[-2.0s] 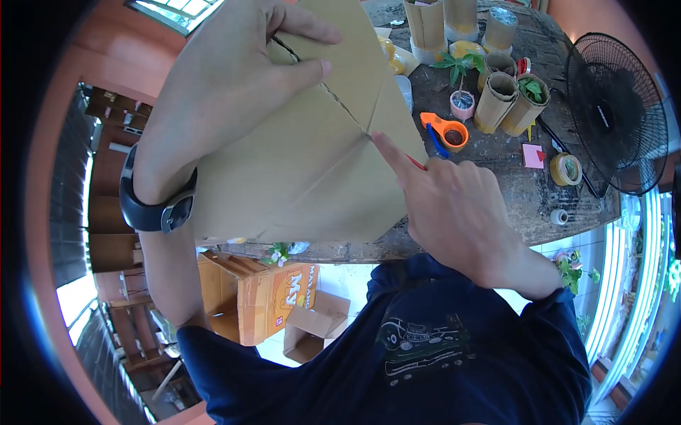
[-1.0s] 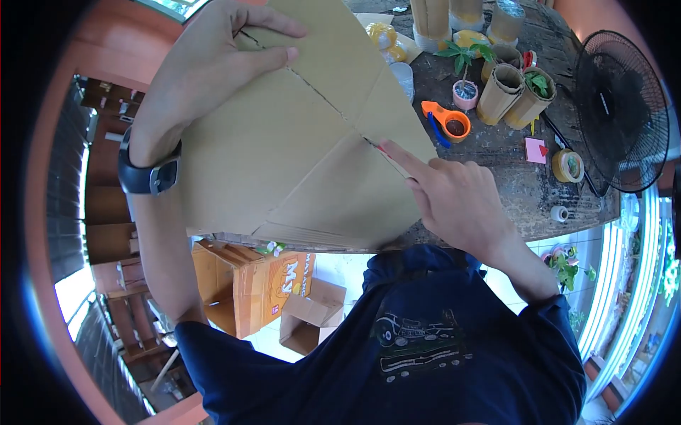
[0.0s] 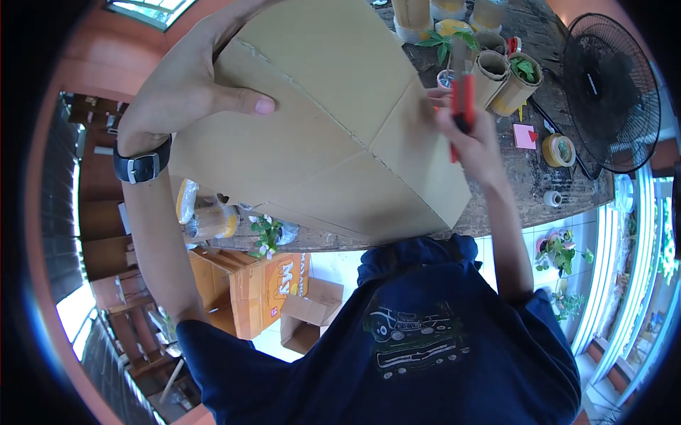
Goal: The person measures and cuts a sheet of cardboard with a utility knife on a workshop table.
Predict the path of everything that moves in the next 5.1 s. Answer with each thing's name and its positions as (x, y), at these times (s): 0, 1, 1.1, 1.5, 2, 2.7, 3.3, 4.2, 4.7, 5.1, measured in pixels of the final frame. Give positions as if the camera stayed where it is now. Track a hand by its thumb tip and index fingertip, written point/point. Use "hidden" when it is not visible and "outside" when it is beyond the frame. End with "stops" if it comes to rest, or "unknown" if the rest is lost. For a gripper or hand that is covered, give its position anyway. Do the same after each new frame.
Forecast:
brown cardboard sheet: (325, 133) (333, 139) (333, 141) (333, 140) (333, 139) (322, 148) (322, 148) (319, 155) (372, 157) (367, 147)
red utility knife: (463, 104) (441, 182) (436, 191) (431, 192) (428, 190) (420, 190) (427, 197) (470, 168) (430, 158) (458, 136)
left hand: (274, 103)/outside (276, 99)/(261, 23) (276, 103)/(257, 26) (275, 99)/(256, 25) (275, 98)/(257, 26) (253, 96)/(244, 44) (236, 82)/(237, 42) (242, 85)/(228, 53) (342, 145)/(327, 129) (363, 111)/(347, 82)
right hand: (434, 109)/(441, 114) (436, 192)/(437, 184) (434, 199)/(436, 190) (432, 201)/(434, 192) (431, 201)/(439, 196) (441, 208)/(451, 208) (454, 213)/(456, 212) (456, 178)/(459, 187) (404, 149)/(427, 146) (428, 144)/(451, 146)

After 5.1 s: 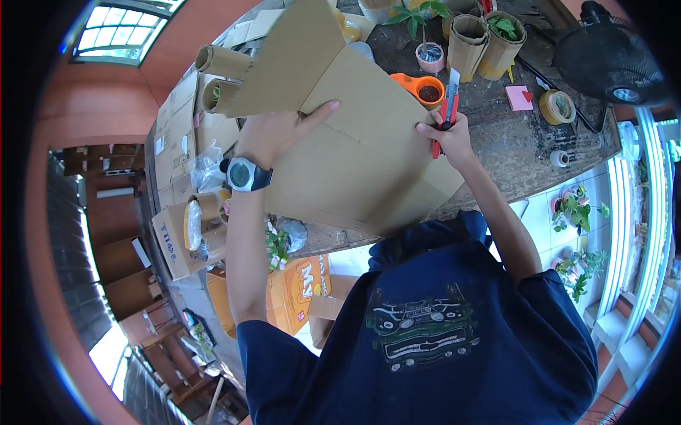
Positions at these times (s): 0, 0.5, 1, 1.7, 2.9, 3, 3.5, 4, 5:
brown cardboard sheet: (351, 143) (356, 139) (359, 155) (363, 158) (351, 137) (339, 136) (320, 157) (313, 174) (312, 179)
red utility knife: (447, 112) (445, 108) (439, 118) (389, 153) (381, 141) (401, 136) (375, 115) (384, 179) (375, 192)
left hand: (336, 108)/(315, 81) (337, 92)/(327, 74) (340, 117)/(334, 114) (328, 122)/(331, 111) (328, 105)/(318, 104) (318, 105)/(306, 102) (330, 146)/(320, 139) (301, 159)/(297, 152) (304, 157)/(301, 152)
right hand: (417, 126)/(442, 124) (416, 119)/(438, 120) (422, 129)/(435, 127) (394, 161)/(401, 156) (387, 147)/(390, 144) (390, 135)/(396, 131) (363, 136)/(382, 139) (402, 198)/(371, 177) (407, 206)/(365, 187)

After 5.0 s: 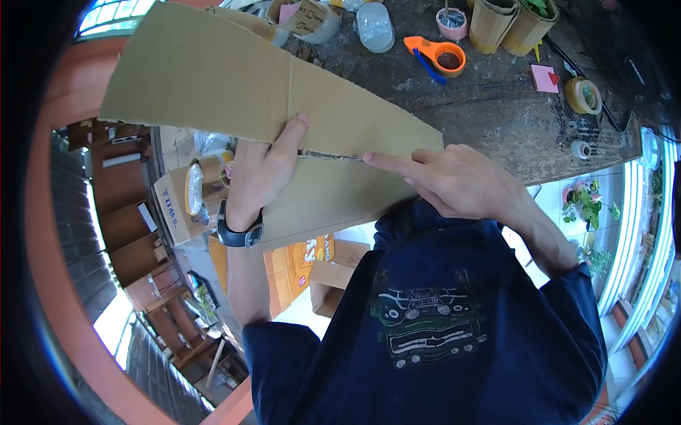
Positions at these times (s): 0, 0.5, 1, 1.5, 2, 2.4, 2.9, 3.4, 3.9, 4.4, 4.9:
brown cardboard sheet: (309, 143) (322, 138) (308, 140) (310, 140) (311, 142) (323, 142) (322, 140) (319, 146) (320, 148) (323, 144) (317, 143)
red utility knife: (381, 161) (395, 170) (417, 171) (398, 166) (400, 166) (394, 162) (399, 160) (410, 162) (416, 168) (425, 171) (424, 168)
left hand: (300, 118)/(299, 112) (310, 119)/(309, 120) (293, 111)/(295, 116) (293, 110)/(296, 112) (293, 110)/(295, 117) (311, 114)/(308, 114) (300, 104)/(299, 115) (293, 96)/(294, 110) (287, 92)/(289, 106) (280, 89)/(278, 110) (276, 85)/(280, 101)
right hand: (417, 180)/(369, 155) (418, 195)/(368, 161) (442, 193)/(397, 163) (434, 184)/(388, 160) (418, 185)/(385, 154) (415, 182)/(386, 154) (419, 178)/(396, 154) (430, 179)/(398, 152) (438, 184)/(411, 156) (446, 188)/(419, 161) (440, 186)/(418, 159)

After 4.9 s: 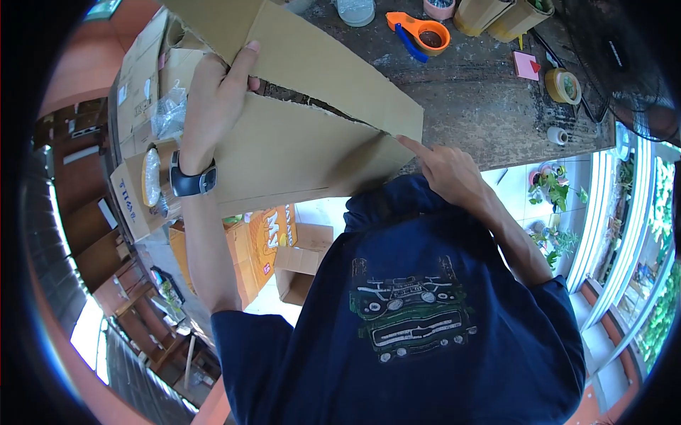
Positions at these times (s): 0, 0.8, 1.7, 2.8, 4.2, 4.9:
brown cardboard sheet: (298, 112) (300, 113) (301, 114) (327, 102) (318, 75) (583, 60)
red utility knife: (409, 145) (408, 145) (404, 151) (392, 132) (489, 139) hidden
left hand: (256, 41)/(256, 63) (251, 44)/(253, 54) (258, 43)/(254, 54) (302, 29)/(297, 42) (160, 39)/(181, 43) (368, 158)/(365, 162)
right hand: (425, 164)/(403, 135) (424, 163)/(405, 137) (420, 174)/(400, 139) (400, 151)/(383, 118) (474, 129)/(482, 140) unknown

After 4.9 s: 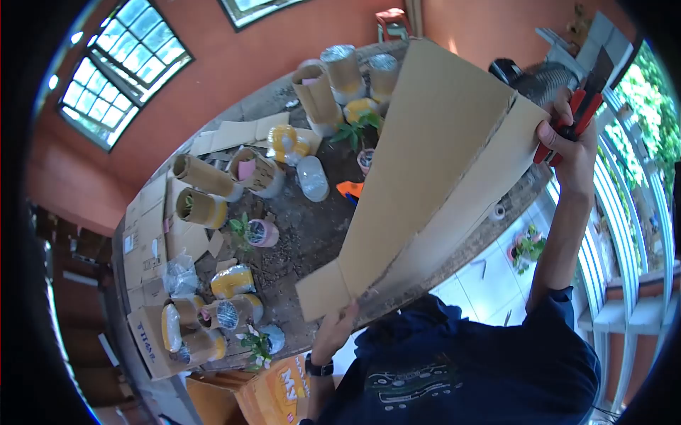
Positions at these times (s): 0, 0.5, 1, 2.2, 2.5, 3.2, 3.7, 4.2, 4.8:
brown cardboard sheet: (436, 181) (266, 240) (280, 236) (298, 244) (291, 256) (294, 265) (284, 271) (277, 279) (274, 286)
red utility knife: (575, 112) (281, 18) (249, 118) (282, 157) (296, 168) (269, 266) (264, 267) (264, 269) (257, 272)
left hand: (348, 300)/(348, 304) (193, 265)/(131, 189) (222, 219)/(211, 193) (239, 224)/(231, 211) (231, 236)/(226, 221) (241, 270)/(235, 264) stops
right hand: (530, 122)/(565, 122) (264, 115)/(296, 60) (255, 149)/(262, 124) (275, 167)/(276, 160) (283, 175)/(290, 166) (284, 287)/(262, 250) (281, 286)/(255, 253) (282, 288)/(256, 255) (279, 291)/(255, 260)

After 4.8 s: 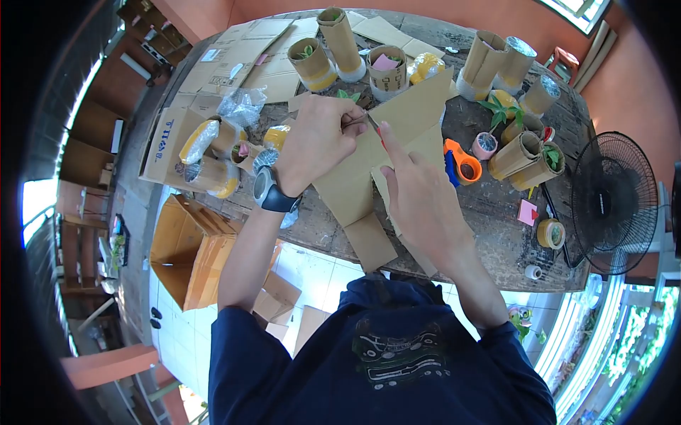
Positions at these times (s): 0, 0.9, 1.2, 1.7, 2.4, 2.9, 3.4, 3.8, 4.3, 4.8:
red utility knife: (382, 138) (377, 154) (383, 158) (386, 165) (396, 177) (424, 203) (383, 195) (375, 194) (369, 193) (356, 190)
left hand: (357, 123)/(356, 117) (375, 116)/(361, 103) (381, 116)/(365, 117) (382, 118)/(362, 117) (386, 111)/(368, 107) (374, 101)/(355, 98) (355, 130)/(332, 126) (346, 120)/(329, 119) stops
right hand: (387, 172)/(388, 128) (384, 178)/(381, 139) (392, 181)/(387, 141) (397, 192)/(391, 157) (410, 205)/(404, 171) (425, 221)/(419, 186) (388, 210)/(380, 182) (380, 210)/(372, 183) (374, 211)/(368, 181) (364, 218)/(359, 180)

